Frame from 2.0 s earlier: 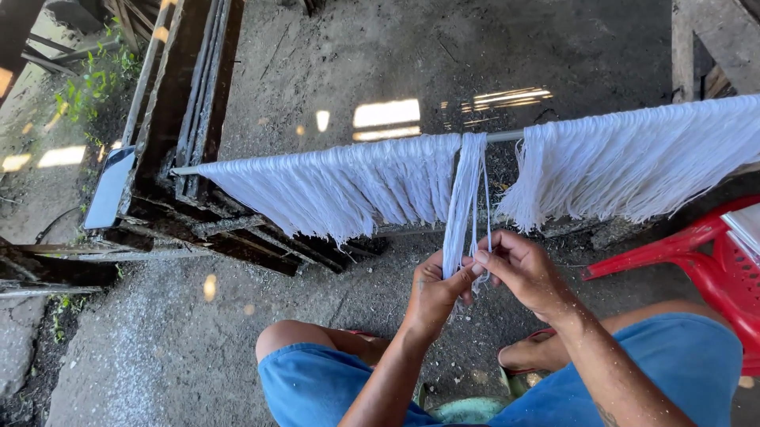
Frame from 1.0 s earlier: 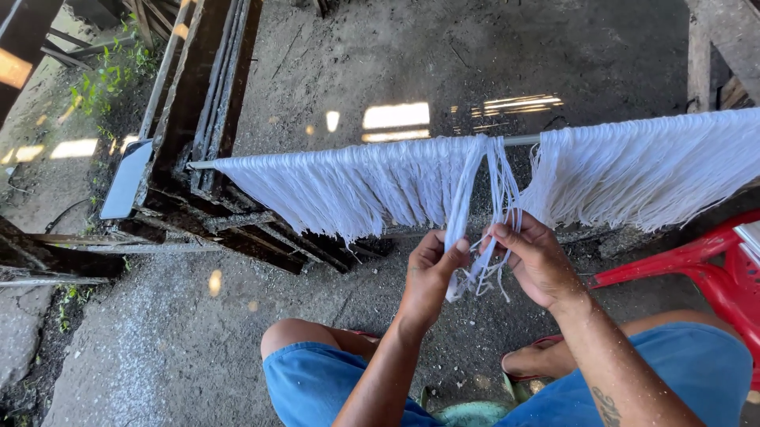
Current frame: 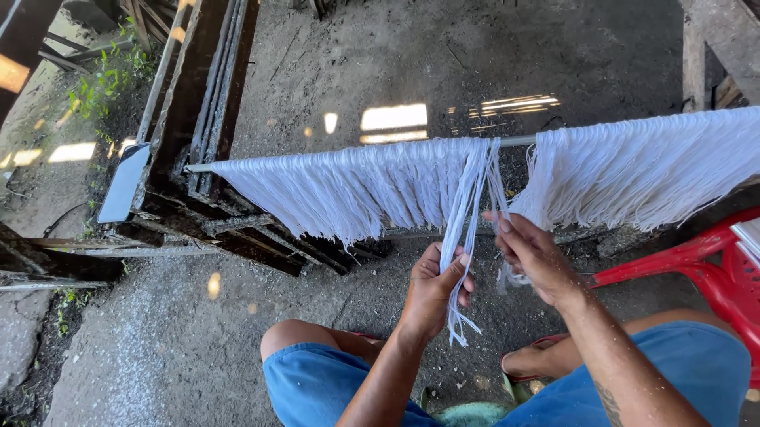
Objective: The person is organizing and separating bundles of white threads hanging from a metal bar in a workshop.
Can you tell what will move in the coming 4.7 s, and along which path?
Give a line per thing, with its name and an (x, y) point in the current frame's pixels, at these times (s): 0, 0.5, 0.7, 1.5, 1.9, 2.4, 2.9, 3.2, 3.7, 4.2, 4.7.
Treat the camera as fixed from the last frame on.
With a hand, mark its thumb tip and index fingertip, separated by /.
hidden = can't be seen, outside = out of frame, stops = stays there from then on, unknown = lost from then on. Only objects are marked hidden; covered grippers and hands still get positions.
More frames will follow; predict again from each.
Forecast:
white thread bundle: (475, 216) (478, 210) (479, 214) (487, 213) (482, 217) (480, 220) (492, 221) (486, 223) (483, 218) (483, 220) (502, 220)
left hand: (469, 256)/(465, 256) (466, 237)/(474, 251) (459, 235)/(459, 242) (489, 236)/(485, 238) (462, 248)/(470, 255) (478, 270)/(478, 274) (461, 258)/(466, 258) (479, 250)/(479, 254) (468, 255)/(465, 259) (464, 252)/(463, 254) (460, 257)/(461, 260)
right hand: (505, 223)/(489, 226) (465, 231)/(465, 229) (491, 229)/(485, 227) (495, 238)/(493, 237) (495, 234)/(498, 246) (478, 236)/(472, 249) (499, 240)/(492, 247) (486, 242)/(479, 258) (476, 240)/(472, 246) (479, 242)/(475, 247) (506, 240)/(511, 251)

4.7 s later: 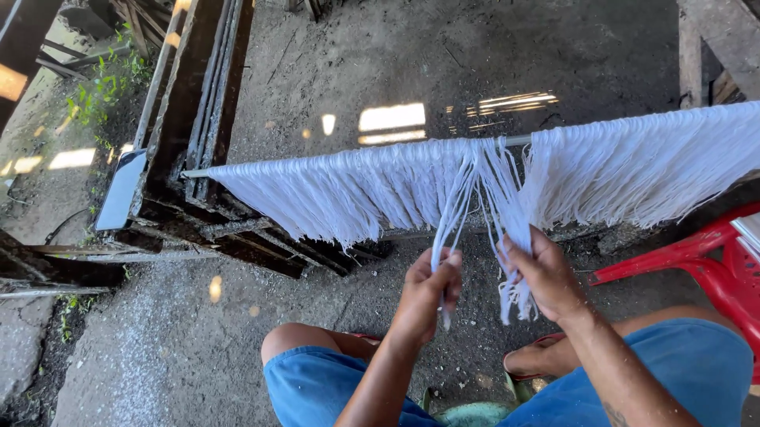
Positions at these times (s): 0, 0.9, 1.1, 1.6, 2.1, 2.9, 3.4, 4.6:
white thread bundle: (499, 219) (480, 217) (485, 210) (502, 218) (490, 217) (490, 214) (510, 220) (489, 214)
left hand: (458, 257)/(459, 260) (480, 264)/(471, 270) (464, 243)/(460, 247) (435, 237)/(439, 240) (464, 248)/(473, 261) (471, 246)/(462, 249) (462, 242)/(466, 247) (468, 251)/(470, 263)
right hand: (504, 239)/(509, 250) (465, 228)/(468, 236) (470, 232)/(471, 234) (510, 224)/(510, 230) (476, 242)/(478, 243) (485, 240)/(480, 241) (513, 249)/(508, 255) (479, 231)/(476, 241)

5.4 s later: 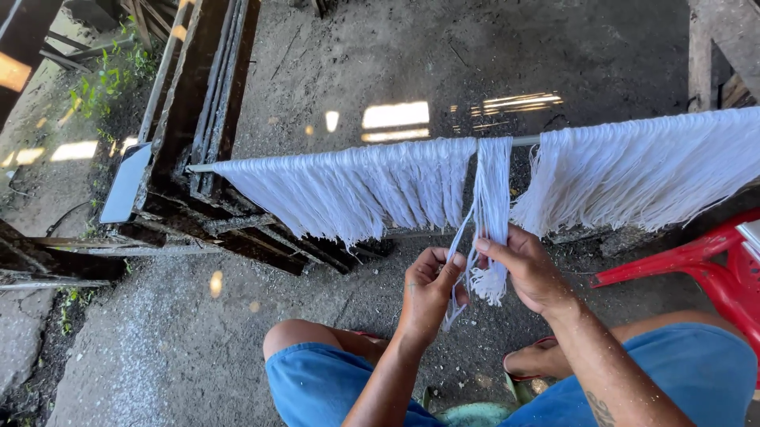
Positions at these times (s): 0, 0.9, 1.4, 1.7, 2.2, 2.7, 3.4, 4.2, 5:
white thread bundle: (492, 215) (500, 204) (505, 219) (501, 215) (503, 218) (556, 212) hidden hidden hidden
white thread bundle: hidden hidden hidden hidden hidden hidden (456, 178) (510, 182) (514, 181)
left hand: (461, 255)/(461, 261) (462, 267)/(460, 281) (457, 264)/(463, 267) (459, 269)/(461, 269) (466, 244)/(467, 247) (468, 300)/(467, 307) (456, 165)/(455, 137) (455, 164)/(450, 148) (477, 156)/(462, 144)
right hand: (476, 240)/(476, 245) (500, 222)/(491, 220) (486, 251)/(484, 256) (488, 238)/(485, 237) (482, 237)/(483, 241) (556, 248)/(549, 250) (470, 156)/(469, 149) (537, 151)/(537, 139) (544, 143)/(542, 142)

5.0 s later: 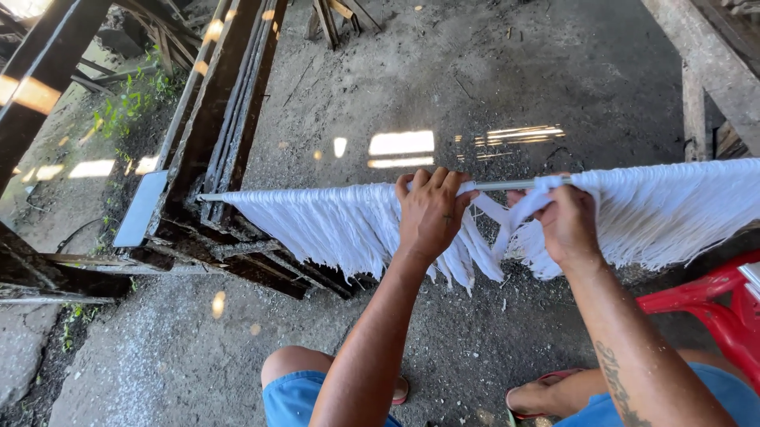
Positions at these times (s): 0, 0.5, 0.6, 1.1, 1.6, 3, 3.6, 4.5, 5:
white thread bundle: (514, 219) (512, 237) (514, 231) (520, 226) (517, 217) (509, 258) (506, 249) (498, 244) (496, 247)
left hand: (478, 195)/(464, 183) (471, 210)/(461, 191) (479, 218)/(473, 200) (496, 288)/(494, 280) (486, 303)/(485, 302) (476, 242)/(480, 248) (483, 231)/(491, 243) (493, 270)/(502, 288) (504, 280)/(507, 300)
right hand: (543, 184)/(541, 184) (493, 250)/(489, 264) (498, 251)/(494, 265) (503, 250)/(504, 274) (498, 230)/(505, 248) (530, 239)/(531, 238) (528, 250)/(529, 253) (497, 272)/(492, 285) (501, 239)/(502, 253)

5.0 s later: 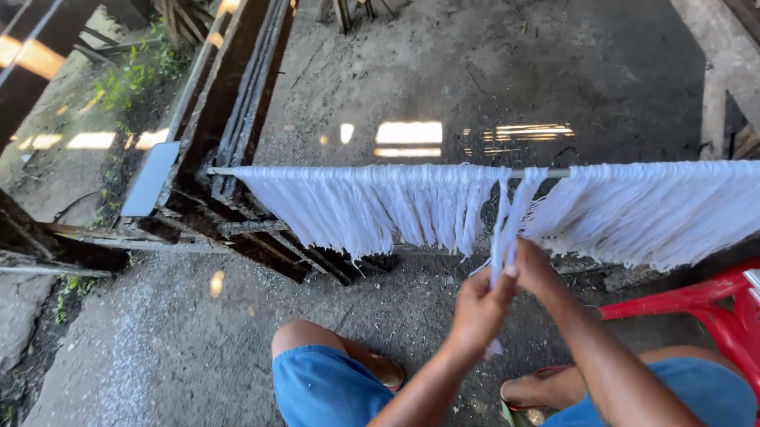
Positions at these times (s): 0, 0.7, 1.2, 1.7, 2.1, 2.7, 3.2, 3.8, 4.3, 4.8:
white thread bundle: (506, 240) (515, 249) (505, 243) (506, 242) (503, 243) (503, 245) (498, 236) (504, 249) (499, 246) (497, 258)
left hand: (515, 271)/(517, 290) (520, 270)/(518, 275) (501, 255)/(500, 260) (513, 266)/(507, 279) (503, 261)/(514, 276) (494, 280)/(494, 284) (462, 268)/(466, 272) (526, 282)/(512, 276) (509, 277)/(505, 279) (507, 287)/(502, 293)
right hand: (509, 233)/(509, 248) (532, 257)/(520, 255) (543, 252)/(533, 255) (521, 257)/(510, 266) (510, 237)/(509, 259) (513, 259)/(499, 264) (553, 262)/(549, 270) (488, 343)/(481, 358) (532, 280)/(526, 280) (537, 267)/(535, 273)

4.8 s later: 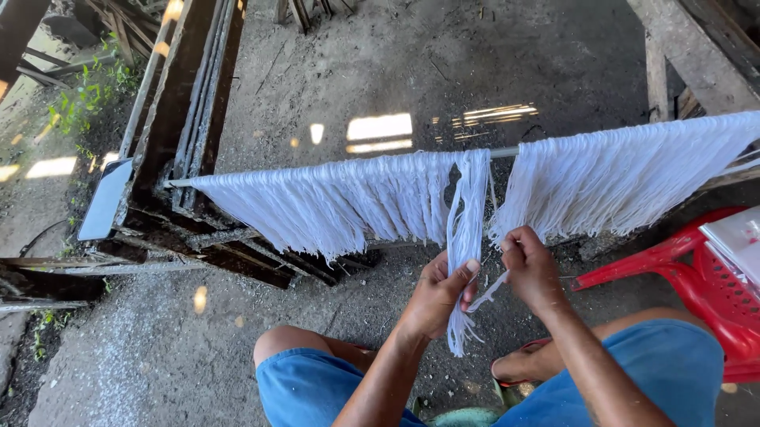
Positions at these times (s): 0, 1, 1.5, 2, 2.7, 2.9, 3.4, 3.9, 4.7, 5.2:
white thread bundle: (467, 235) (465, 226) (455, 230) (455, 226) (458, 223) (459, 222) (455, 236) (458, 222) (448, 228) (472, 223)
left hand: (476, 261)/(473, 268) (490, 258)/(478, 265) (460, 262)/(459, 269) (466, 267)/(462, 271) (481, 265)/(470, 272) (472, 259)/(467, 265) (464, 276)/(458, 283) (462, 254)/(459, 264) (446, 270)/(444, 270) (483, 252)/(476, 257)
right hand: (507, 240)/(506, 246) (484, 255)/(480, 256) (507, 260)/(496, 253) (477, 257)/(475, 265) (463, 248)/(463, 256) (473, 251)/(473, 257) (492, 234)/(506, 246) (461, 250)/(462, 252) (493, 245)/(494, 247) (483, 272)/(485, 274)

